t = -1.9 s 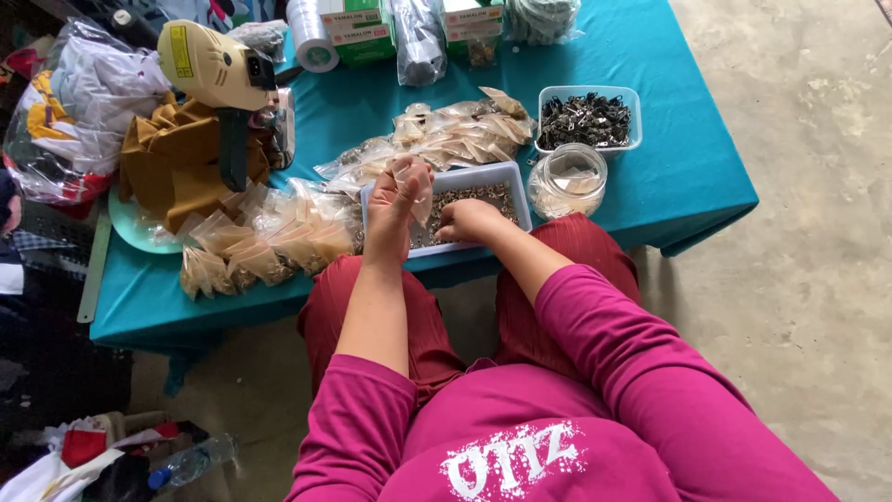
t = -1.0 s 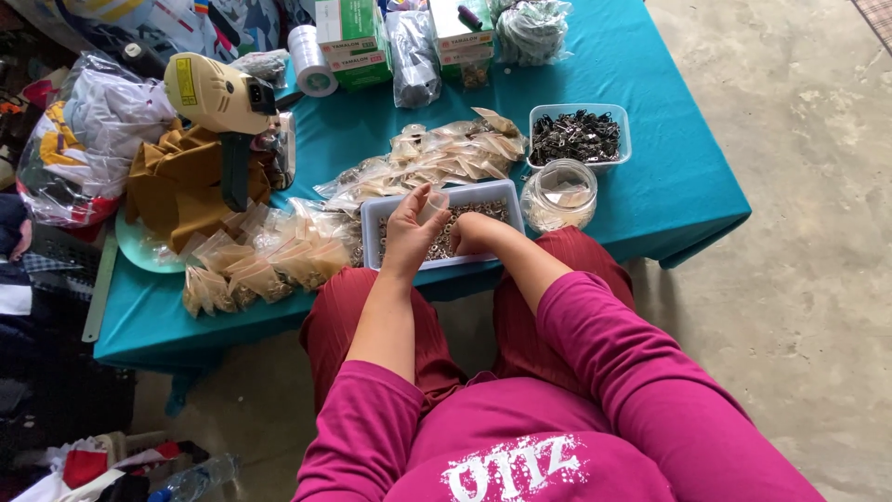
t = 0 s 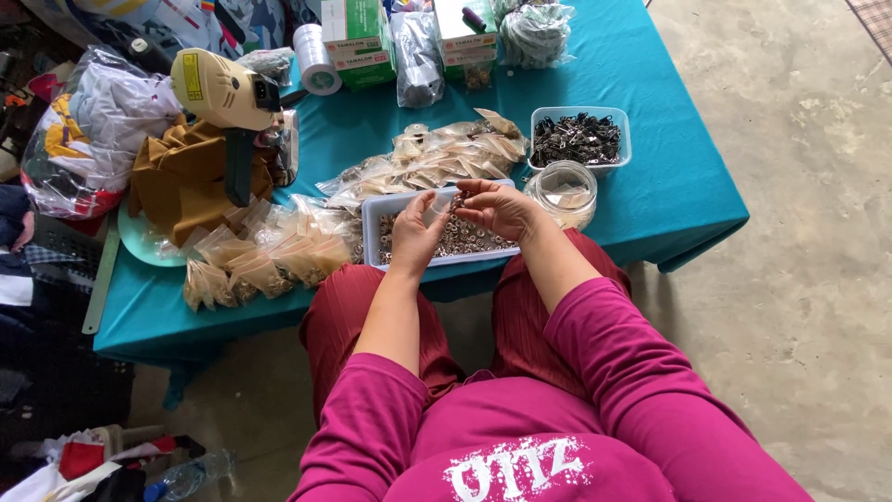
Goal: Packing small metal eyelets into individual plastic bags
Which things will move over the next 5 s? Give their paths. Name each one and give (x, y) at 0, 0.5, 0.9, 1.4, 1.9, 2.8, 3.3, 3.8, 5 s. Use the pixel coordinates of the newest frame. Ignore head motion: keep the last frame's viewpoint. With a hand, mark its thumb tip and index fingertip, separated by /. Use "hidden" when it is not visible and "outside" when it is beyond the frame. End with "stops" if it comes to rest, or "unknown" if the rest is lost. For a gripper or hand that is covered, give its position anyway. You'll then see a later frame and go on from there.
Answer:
small clear plastic bag: (439, 206) (446, 211) (446, 210) (446, 213) (447, 211) (448, 213) (448, 212) (449, 214) (409, 196)
left hand: (449, 217)/(436, 193) (453, 223)/(444, 198) (456, 218)/(447, 200) (457, 217)/(447, 199) (456, 218)/(446, 198) (456, 223)/(449, 201) (456, 220)/(450, 201) (457, 220)/(452, 201) (424, 198)/(406, 178)
right hand: (466, 205)/(457, 185) (464, 200)/(461, 183) (461, 201)/(455, 188) (458, 203)/(448, 186) (462, 205)/(449, 196) (463, 206)/(451, 196) (464, 204)/(452, 195) (467, 205)/(450, 198) (448, 235)/(438, 217)

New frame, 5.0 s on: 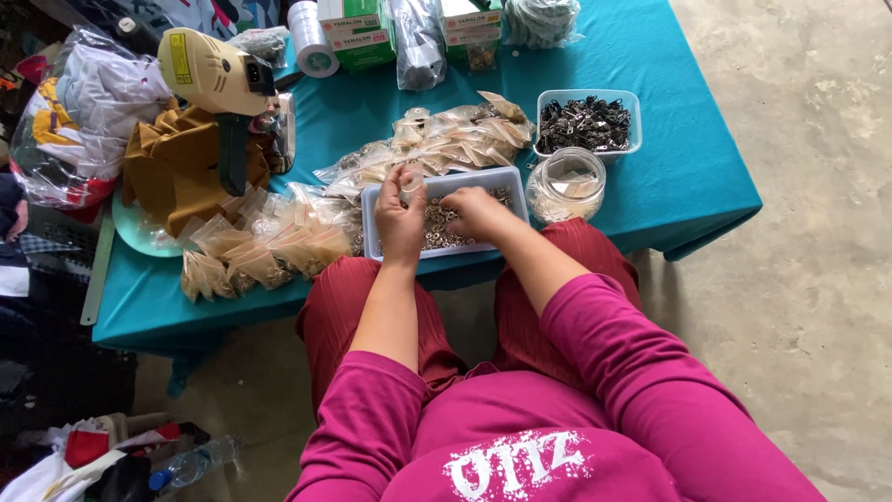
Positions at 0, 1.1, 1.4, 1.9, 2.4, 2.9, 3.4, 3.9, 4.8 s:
small clear plastic bag: (410, 185) (424, 192) (445, 200) (448, 203) (450, 205) (449, 206) (449, 206) (449, 206) (439, 200)
left hand: (425, 187)/(407, 166) (434, 199)/(420, 177) (452, 210)/(443, 186) (454, 214)/(447, 189) (456, 217)/(450, 192) (457, 217)/(452, 192) (457, 217)/(452, 193) (456, 216)/(452, 192) (447, 210)/(436, 186)
right hand: (451, 225)/(440, 205) (464, 198)/(457, 183) (466, 182)/(464, 168) (460, 194)/(452, 182) (463, 197)/(451, 188) (465, 197)/(449, 191) (462, 193)/(444, 187) (458, 192)/(442, 189) (465, 241)/(472, 230)

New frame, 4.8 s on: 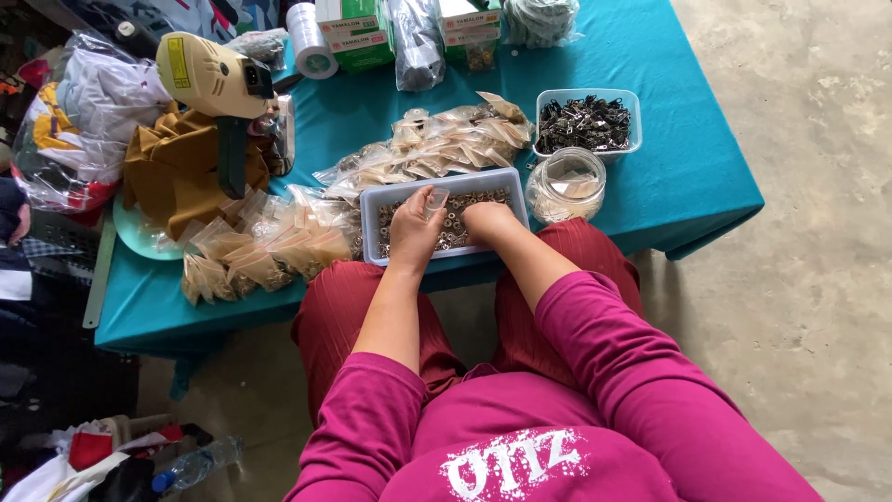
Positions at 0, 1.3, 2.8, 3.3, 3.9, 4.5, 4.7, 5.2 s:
left hand: (444, 211)/(433, 187) (447, 214)/(437, 191) (451, 218)/(443, 192) (451, 218)/(443, 192) (449, 217)/(444, 191) (451, 217)/(443, 195) (450, 217)/(442, 193) (458, 212)/(450, 183)
right hand: (464, 241)/(470, 230) (468, 191)/(464, 178) (455, 198)/(444, 190) (452, 197)/(442, 190) (451, 192)/(437, 193) (446, 185)/(417, 169) (470, 177)/(418, 164) (459, 211)/(447, 203)

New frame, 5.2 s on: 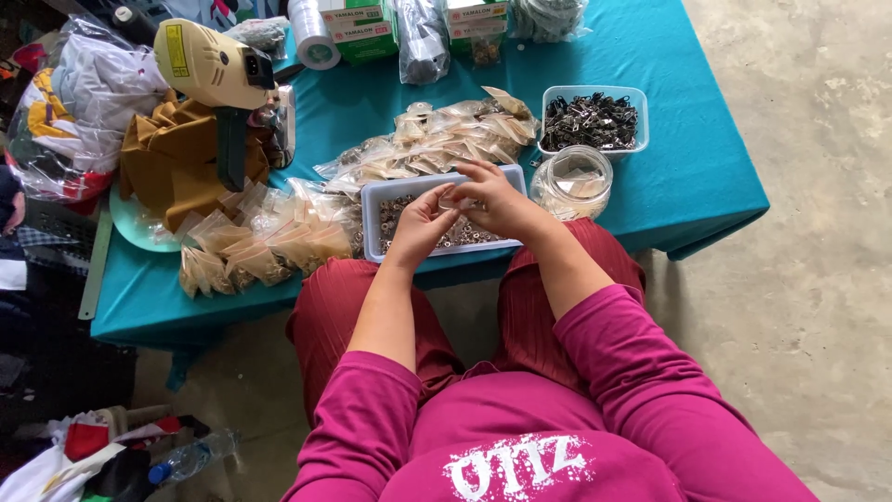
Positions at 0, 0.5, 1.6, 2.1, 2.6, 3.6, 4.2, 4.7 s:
small clear plastic bag: (454, 202) (460, 215) (372, 108) hidden hidden hidden hidden hidden
small clear plastic bag: hidden hidden hidden hidden hidden (479, 193) (449, 223) (452, 253)
left hand: (463, 211)/(456, 181) (472, 233)/(475, 219) (463, 242)/(461, 219) (466, 249)/(465, 227) (451, 233)/(451, 209) (475, 228)/(475, 205) (450, 218)/(441, 226) (458, 237)/(454, 243)
right hand: (464, 210)/(452, 201) (456, 199)/(453, 180) (384, 110)/(375, 101) (494, 135)/(488, 127) (560, 187)/(547, 180) (494, 188)/(493, 187) (469, 215)/(460, 205) (462, 228)/(459, 229)

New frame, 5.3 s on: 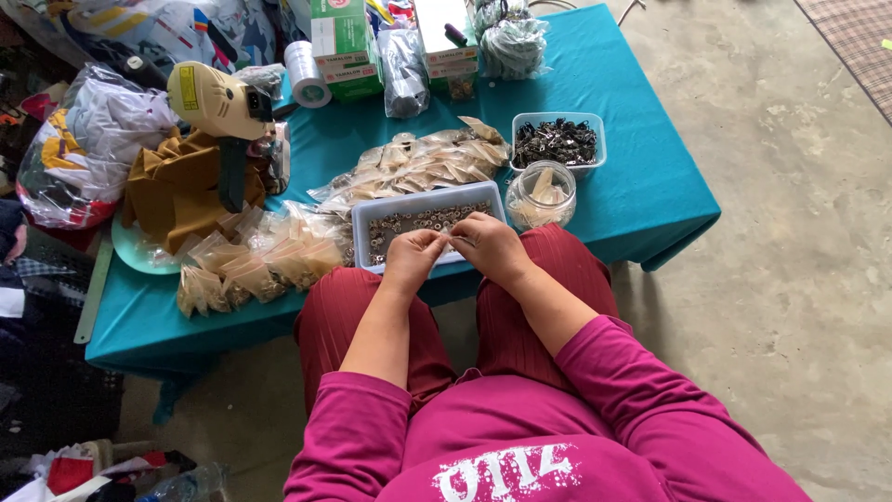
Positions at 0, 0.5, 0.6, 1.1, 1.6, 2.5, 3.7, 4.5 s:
small clear plastic bag: (446, 251) (445, 265) (443, 268) (439, 267) (420, 237) (416, 238) (409, 188) (384, 177)
left hand: (448, 240)/(448, 240) (452, 240)/(460, 241) (449, 234)/(459, 248) (457, 240)/(467, 224) (440, 222)/(450, 210) (446, 218)/(451, 220) (410, 181)/(416, 171) (394, 168)/(378, 151)
right hand: (453, 238)/(453, 236) (461, 248)/(456, 245) (460, 244)/(454, 241) (457, 253)/(446, 258) (431, 200)/(438, 249) (434, 217)/(426, 234) (451, 186)/(444, 181) (412, 262)/(413, 261)

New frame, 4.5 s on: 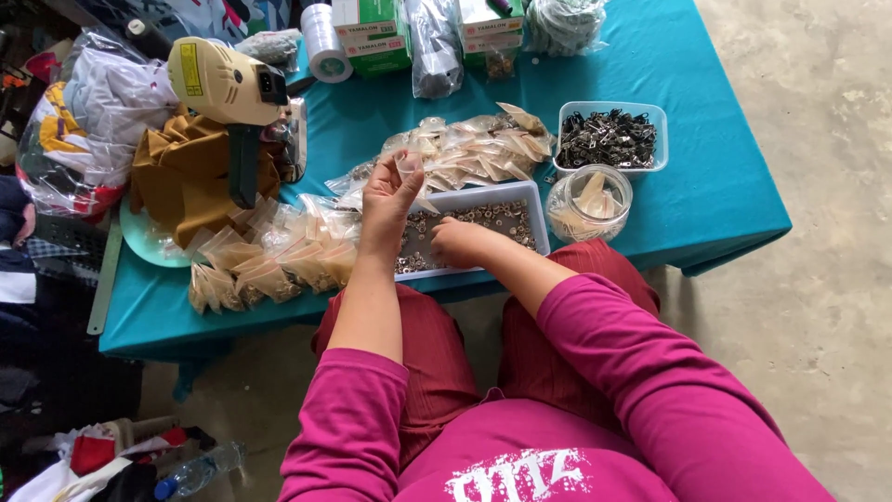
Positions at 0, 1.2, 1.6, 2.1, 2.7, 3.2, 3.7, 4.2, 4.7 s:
small clear plastic bag: (413, 181) (427, 190) (436, 200) (442, 196) stops
handful of small metal eyelets: hidden hidden (471, 212) (467, 178) stops
left hand: (425, 173)/(407, 149) (439, 182)/(423, 156) (454, 217)/(439, 185) (461, 213)/(448, 185) stops
right hand: (436, 263)/(437, 261) (457, 245)/(449, 237) (467, 206)/(457, 194) (467, 180)/(458, 161) (462, 190)/(450, 172) (462, 192)/(451, 178) stops

